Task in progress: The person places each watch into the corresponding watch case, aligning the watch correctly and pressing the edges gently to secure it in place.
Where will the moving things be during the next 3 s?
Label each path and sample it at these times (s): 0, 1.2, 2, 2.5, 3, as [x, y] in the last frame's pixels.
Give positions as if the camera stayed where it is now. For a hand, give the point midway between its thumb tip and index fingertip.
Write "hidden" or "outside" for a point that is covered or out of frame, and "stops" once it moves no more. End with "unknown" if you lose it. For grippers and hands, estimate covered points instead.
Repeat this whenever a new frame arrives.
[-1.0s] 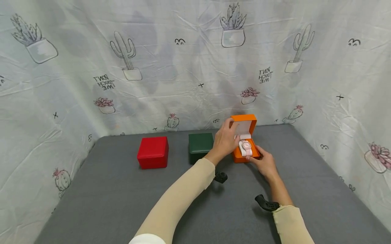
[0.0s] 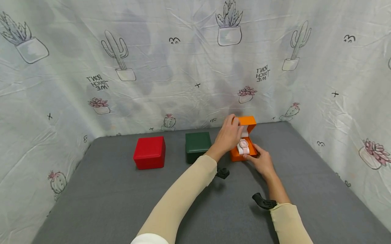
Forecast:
left hand: [240, 127] [244, 132] [246, 143] [246, 149] [244, 151]

